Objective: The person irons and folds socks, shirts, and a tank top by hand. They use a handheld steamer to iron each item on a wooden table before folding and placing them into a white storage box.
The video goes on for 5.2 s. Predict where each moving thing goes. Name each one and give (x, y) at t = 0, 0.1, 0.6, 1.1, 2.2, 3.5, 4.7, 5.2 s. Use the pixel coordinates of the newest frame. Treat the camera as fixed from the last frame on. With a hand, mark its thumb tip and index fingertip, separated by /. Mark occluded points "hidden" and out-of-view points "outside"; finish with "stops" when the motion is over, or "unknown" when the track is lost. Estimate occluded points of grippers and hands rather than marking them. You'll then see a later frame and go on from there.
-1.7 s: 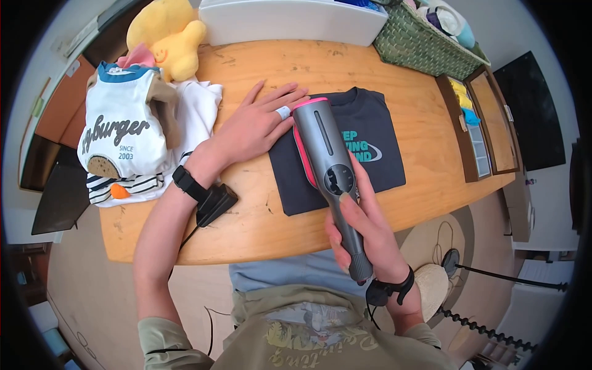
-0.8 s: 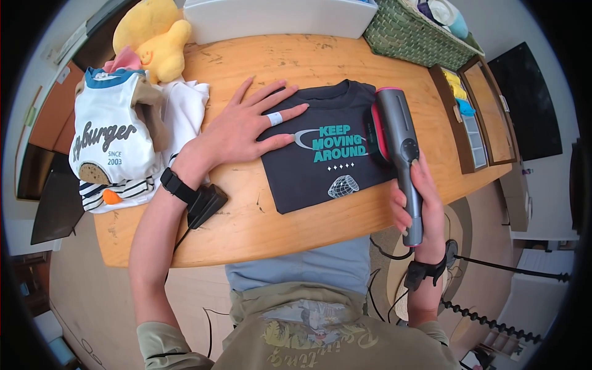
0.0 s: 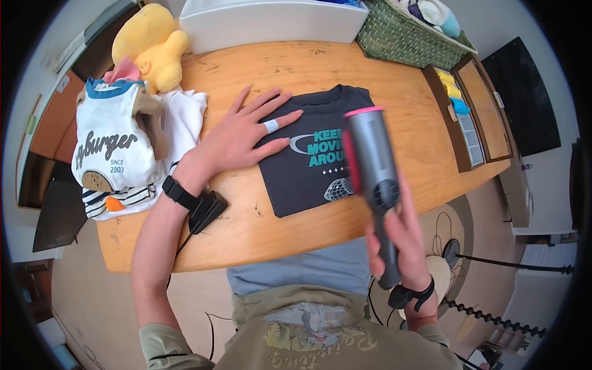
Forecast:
gray and pink handheld steamer: (376, 171) (343, 183) (359, 177) (403, 165) (440, 112) stops
dark folded T-shirt with teal lettering: (326, 150) (326, 150) (326, 150) (326, 150) (326, 150) (326, 150) (319, 142) (319, 140)
left hand: (282, 142)/(297, 113) (280, 141)/(298, 114) (280, 140)/(297, 114) (282, 140)/(298, 114) (282, 138)/(297, 110) (258, 105)/(254, 95) (266, 100)/(260, 87) (258, 102)/(256, 87)
right hand: (389, 213)/(394, 168) (358, 231)/(363, 176) (377, 211)/(374, 175) (417, 196)/(413, 169) (454, 122)/(444, 121) (344, 187)/(339, 150) (331, 109)/(334, 93) (331, 107)/(330, 73)

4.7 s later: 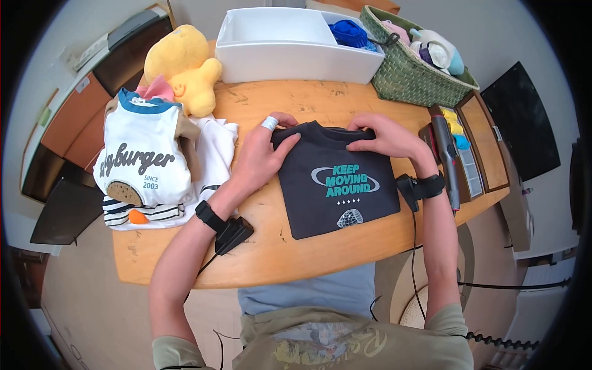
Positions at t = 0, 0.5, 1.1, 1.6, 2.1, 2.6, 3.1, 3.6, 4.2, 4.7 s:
dark folded T-shirt with teal lettering: (339, 179) (339, 176) (341, 177) (340, 177) (344, 152) outside (277, 31) (271, 42) (271, 37) (271, 37)
left hand: (296, 138)/(291, 125) (287, 139)/(285, 124) (287, 141)/(289, 126) (285, 138)/(282, 120) (278, 121)/(282, 97) outside (238, 8)/(246, 1) (241, 37)/(249, 31) (255, 21)/(258, 22) (150, 89)/(155, 79)
right hand: (351, 149)/(353, 134) (351, 148)/(352, 118) (376, 157)/(388, 152) (378, 161)/(384, 158) (391, 147)/(397, 138) outside (301, 17)/(313, 8) (299, 42)/(297, 37) (293, 15)/(294, 17) (289, 102)/(290, 108)

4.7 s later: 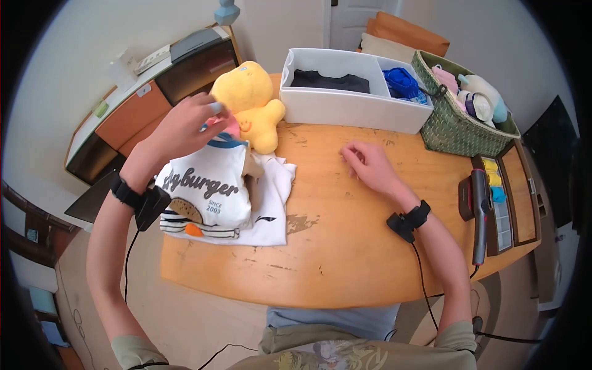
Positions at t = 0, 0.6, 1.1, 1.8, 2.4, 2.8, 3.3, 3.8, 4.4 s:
white burger-print shirt: (207, 184) (206, 184) (208, 186) (210, 192) (215, 212) (220, 210) (225, 202) (224, 178) (209, 176)
pink ice-cream tank top: hidden hidden hidden (210, 168) (210, 168) (210, 168) (251, 119) (431, 130) (477, 267)
left hand: (220, 126)/(225, 117) (199, 158)/(202, 137) (202, 160)/(198, 138) (178, 187)/(183, 166) (191, 227)/(196, 213) (194, 218)/(201, 210) (203, 196)/(198, 195) (205, 147)/(204, 135) (405, 204)/(411, 154)
right hand: (344, 153)/(344, 157) (368, 181)/(361, 184) (368, 185)/(362, 188) (368, 187)/(362, 189) (364, 184)/(358, 187) (236, 193)/(226, 176) (308, 66)/(303, 64) (517, 54)/(492, 18) (535, 185)/(541, 130)

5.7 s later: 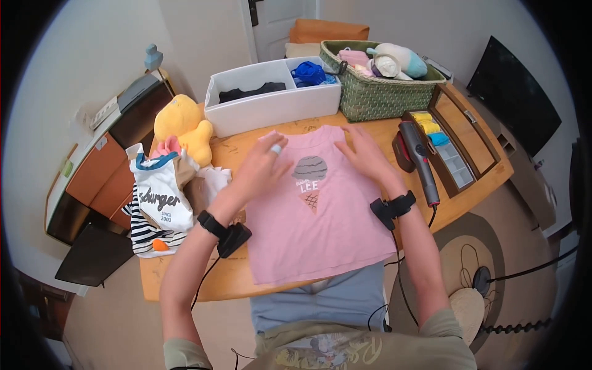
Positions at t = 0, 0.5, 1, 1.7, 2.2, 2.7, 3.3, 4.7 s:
left hand: (288, 164)/(285, 141) (284, 186)/(281, 161) (275, 190)/(274, 165) (316, 264)/(328, 237) (271, 278)/(277, 269) (259, 283)/(268, 276) (268, 285)/(267, 281) (254, 105)/(254, 112)
right hand: (338, 143)/(343, 126) (328, 181)/(324, 153) (334, 174)/(331, 146) (381, 199)/(382, 180) (380, 255)/(380, 245) (387, 255)/(385, 248) (384, 261)/(388, 256) (363, 93)/(365, 91)

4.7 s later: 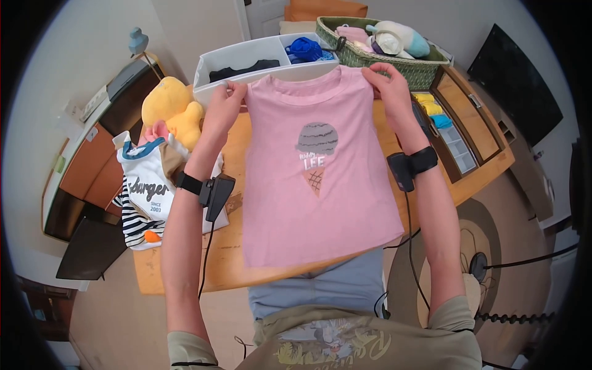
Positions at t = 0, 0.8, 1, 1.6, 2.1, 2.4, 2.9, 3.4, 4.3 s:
pink ice-cream tank top: (315, 179) (322, 108) (349, 177) outside (303, 170) (303, 173) (303, 173) (303, 173) (306, 185)
left hand: (244, 82)/(245, 91) outside outside (121, 2)/outside (255, 109)/(253, 93) (266, 137)/(263, 116) (271, 210)/(270, 173) (269, 253)/(265, 242) (253, 260)/(256, 253)
right hand: (364, 70)/(366, 68) outside unknown

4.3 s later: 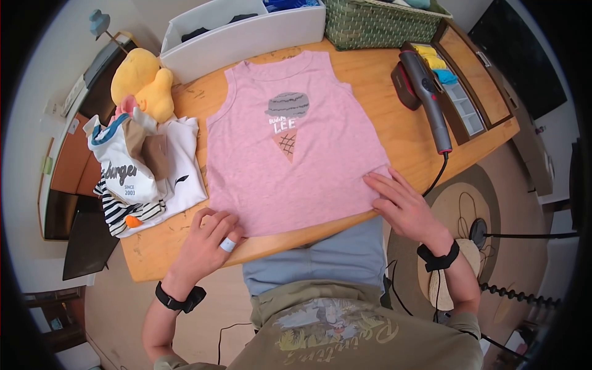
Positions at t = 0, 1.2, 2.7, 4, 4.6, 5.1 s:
gray and pink handheld steamer: (420, 87) (420, 87) (420, 87) (366, 59) (304, 126) (313, 230)
left hand: (237, 236)/(239, 230) (223, 248)/(228, 242) (305, 235)/(311, 227) (262, 91)/(273, 74) stops
right hand: (379, 209)/(381, 203) (386, 209)/(391, 202) (365, 217)/(371, 212) (390, 85)/(381, 42) (334, 142)/(297, 105) (356, 236)/(309, 207)

